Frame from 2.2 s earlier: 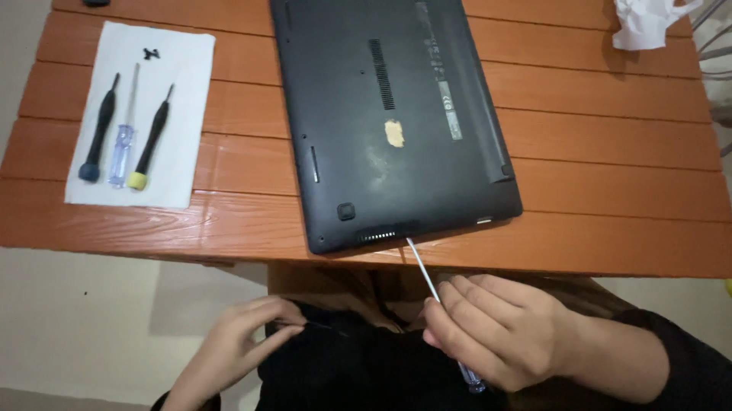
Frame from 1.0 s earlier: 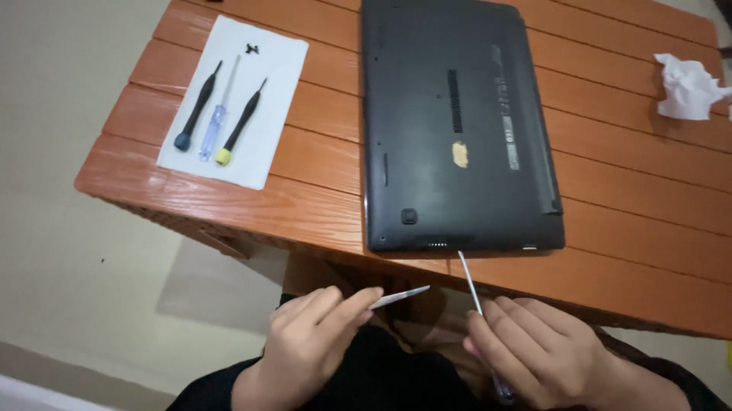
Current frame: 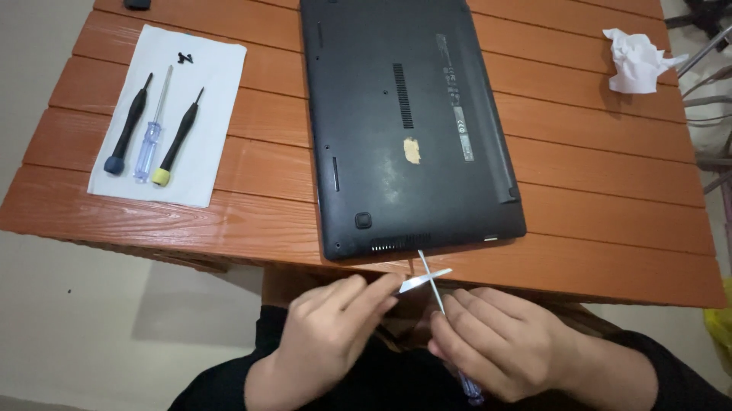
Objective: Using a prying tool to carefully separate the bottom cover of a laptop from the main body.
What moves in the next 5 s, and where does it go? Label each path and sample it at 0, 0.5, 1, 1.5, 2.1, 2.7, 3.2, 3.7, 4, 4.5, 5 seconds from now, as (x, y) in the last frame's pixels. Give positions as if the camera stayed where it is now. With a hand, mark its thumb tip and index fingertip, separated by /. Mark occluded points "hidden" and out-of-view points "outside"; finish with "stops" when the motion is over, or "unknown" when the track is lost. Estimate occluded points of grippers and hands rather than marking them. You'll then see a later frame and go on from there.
flathead screwdriver with clear purple handle: (447, 325) (447, 325) (435, 323) (434, 325) (435, 325) (434, 326) (431, 324) (433, 323) (441, 323) (437, 319) (480, 306)
metal tweezers: (409, 284) (432, 292) (420, 290) (352, 280) (360, 271) (389, 257) (394, 259) (394, 259) (392, 255) stops
left hand: (390, 300)/(396, 277) (410, 303)/(418, 284) (400, 298)/(406, 286) (334, 299)/(334, 282) (351, 292)/(341, 276) (367, 290)/(392, 251) (375, 294)/(402, 250) (370, 289)/(403, 247) (367, 274)/(399, 246) stops
right hand: (431, 344)/(435, 320) (430, 345)/(434, 316) (414, 348)/(424, 313) (415, 343)/(427, 318) (415, 344)/(427, 318) (413, 350)/(427, 318) (407, 352)/(418, 322) (411, 354)/(421, 317) (418, 349)/(431, 318) (420, 350)/(423, 311) (467, 320)/(455, 305)

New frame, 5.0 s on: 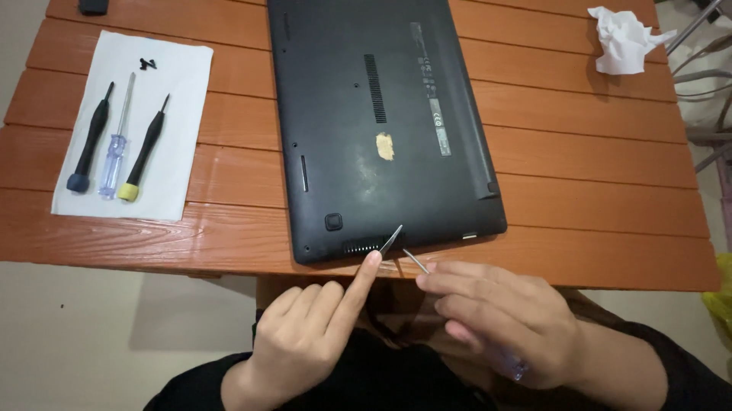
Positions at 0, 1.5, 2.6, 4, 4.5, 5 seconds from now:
flathead screwdriver with clear purple handle: (463, 311) (443, 330) (443, 321) (442, 323) (440, 322) (445, 307)
metal tweezers: (375, 257) (379, 254) (376, 255) (376, 282) (379, 277) (375, 263)
left hand: (341, 286)/(373, 255) (351, 281)/(376, 248) (345, 283)/(374, 250) (365, 310)/(370, 276) (369, 309)/(372, 278) (361, 291)/(367, 257)
right hand: (450, 327)/(438, 311) (424, 358)/(437, 331) (421, 341)/(435, 321) (417, 338)/(428, 315) (415, 337)/(426, 318) (424, 327)/(434, 307)

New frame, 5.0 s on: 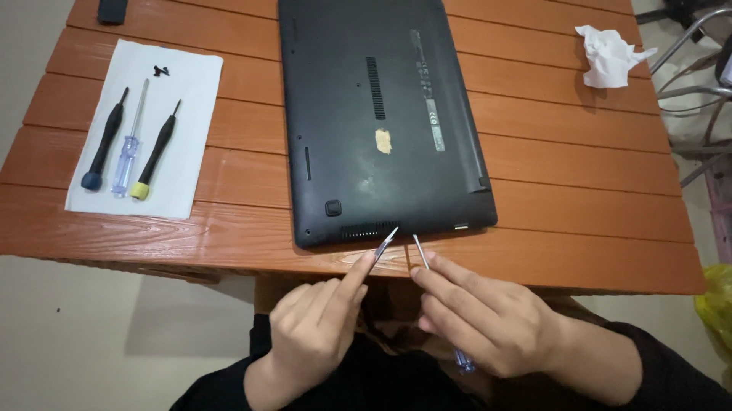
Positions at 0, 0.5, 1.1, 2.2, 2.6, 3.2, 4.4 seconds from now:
flathead screwdriver with clear purple handle: (440, 301) (437, 302) (439, 303) (433, 308) (416, 299) (439, 298) (539, 266)
metal tweezers: (374, 260) (380, 260) (387, 241) (387, 246) (386, 243) (380, 242) (380, 240)
left hand: (360, 287)/(366, 254) (375, 285)/(377, 252) (362, 268)/(385, 235) (378, 262)/(391, 236) (370, 262)/(390, 234) (362, 261)/(384, 232) (334, 257)/(379, 231)
right hand: (421, 320)/(431, 301) (416, 321)/(427, 300) (420, 322)/(427, 299) (409, 342)/(423, 305) (408, 352)/(408, 301) (414, 322)/(429, 298) (539, 282)/(517, 272)

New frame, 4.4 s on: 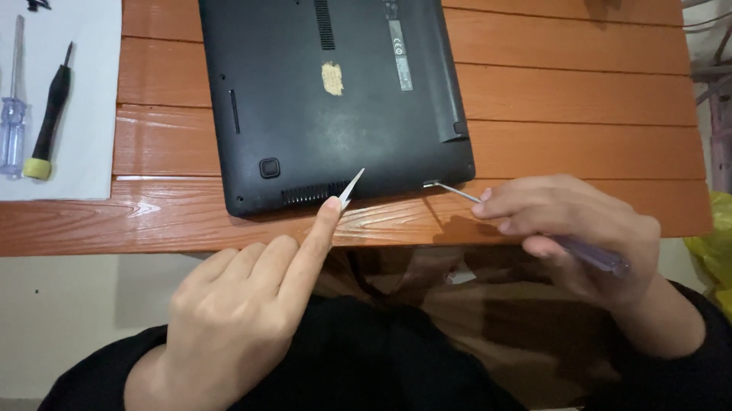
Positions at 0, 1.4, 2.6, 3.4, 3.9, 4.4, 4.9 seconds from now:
flathead screwdriver with clear purple handle: (528, 226) (416, 272) (402, 272) (418, 289) (385, 277) (383, 276) (376, 280)
metal tweezers: (336, 209) (330, 218) (314, 236) (324, 221) (322, 223) (280, 244) (230, 258)
left hand: (280, 235)/(336, 198) (299, 253)/(327, 212) (298, 276)/(304, 236) (321, 250)/(316, 217) (317, 257)/(314, 219) (271, 285)/(267, 246) (220, 297)/(215, 258)
right hand: (528, 247)/(503, 234) (404, 317)/(408, 284) (384, 312)/(399, 287) (408, 342)/(417, 313) (383, 332)/(377, 288) (376, 334)/(377, 289) (367, 346)/(369, 293)

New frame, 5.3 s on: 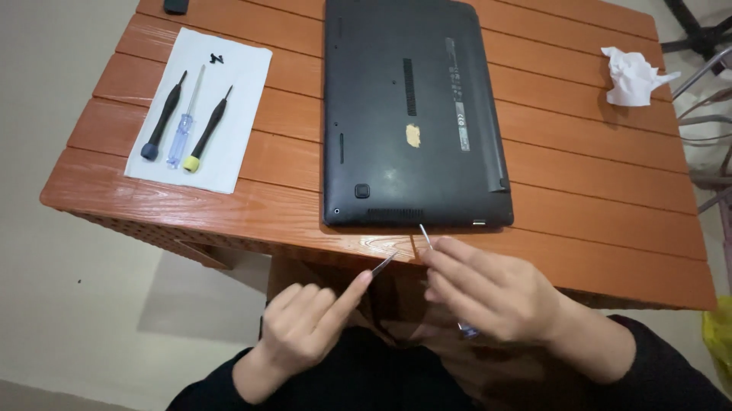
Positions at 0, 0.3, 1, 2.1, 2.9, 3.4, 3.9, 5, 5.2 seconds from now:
flathead screwdriver with clear purple handle: (446, 279) (489, 293) (513, 211) (510, 238) (539, 327) (518, 340) (506, 299) (486, 302) (486, 305)
metal tweezers: (369, 275) (378, 278) (410, 316) (407, 297) (401, 323) (429, 326) (432, 297) (392, 271) (392, 271)
left hand: (341, 303)/(363, 273) (362, 303)/(362, 270) (419, 303)/(402, 282) (419, 279)/(393, 273) (409, 336)/(370, 312) (417, 330)/(408, 321) (396, 309)/(408, 291) (372, 291)/(376, 267) (373, 291)/(376, 269)
right hand: (426, 293)/(435, 277) (486, 320)/(470, 300) (447, 227)/(455, 200) (446, 226)/(447, 196) (464, 339)/(463, 303) (459, 330)/(456, 321) (471, 301)/(456, 285) (508, 345)/(497, 318) (506, 346)/(496, 323)

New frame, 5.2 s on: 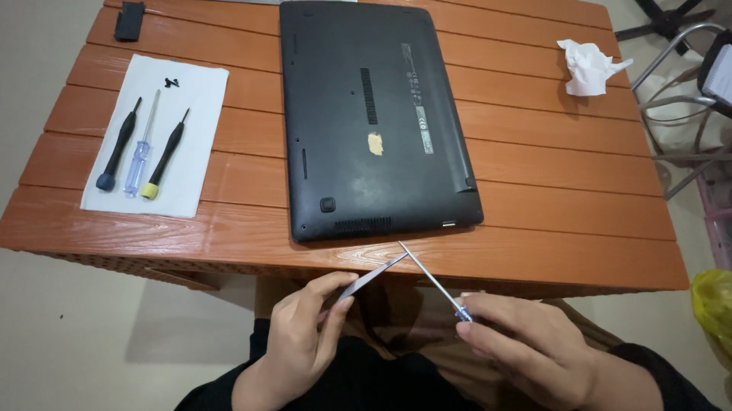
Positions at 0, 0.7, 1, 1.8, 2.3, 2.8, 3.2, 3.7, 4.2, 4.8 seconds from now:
flathead screwdriver with clear purple handle: (456, 306) (442, 316) (445, 298) (460, 277) (452, 282) (448, 278) (449, 285) (466, 286) (449, 286) (462, 286)
metal tweezers: (364, 280) (398, 295) (398, 284) (357, 261) (354, 261) (357, 257) (362, 256) (374, 260) (375, 263) (386, 263)
black laptop: (371, 108) (371, 108) (371, 108) (371, 108) (371, 108) (371, 108) (371, 108) (380, 111) (381, 112) (385, 115)
left hand: (346, 302)/(347, 278) (394, 311)/(386, 291) (395, 300)/(392, 279) (354, 276)/(346, 261) (353, 272)/(343, 256) (357, 270)/(348, 255) (362, 271)/(352, 254) (375, 273)/(363, 256) (379, 272)/(367, 256) (388, 276)/(374, 259)
right hand: (479, 346)/(466, 324) (433, 317)/(418, 346) (440, 300)/(444, 335) (461, 288)/(455, 272) (448, 289)/(445, 267) (446, 286)/(443, 262) (446, 290)/(438, 256) (464, 293)/(454, 260) (446, 292)/(436, 255) (469, 285)/(454, 261)

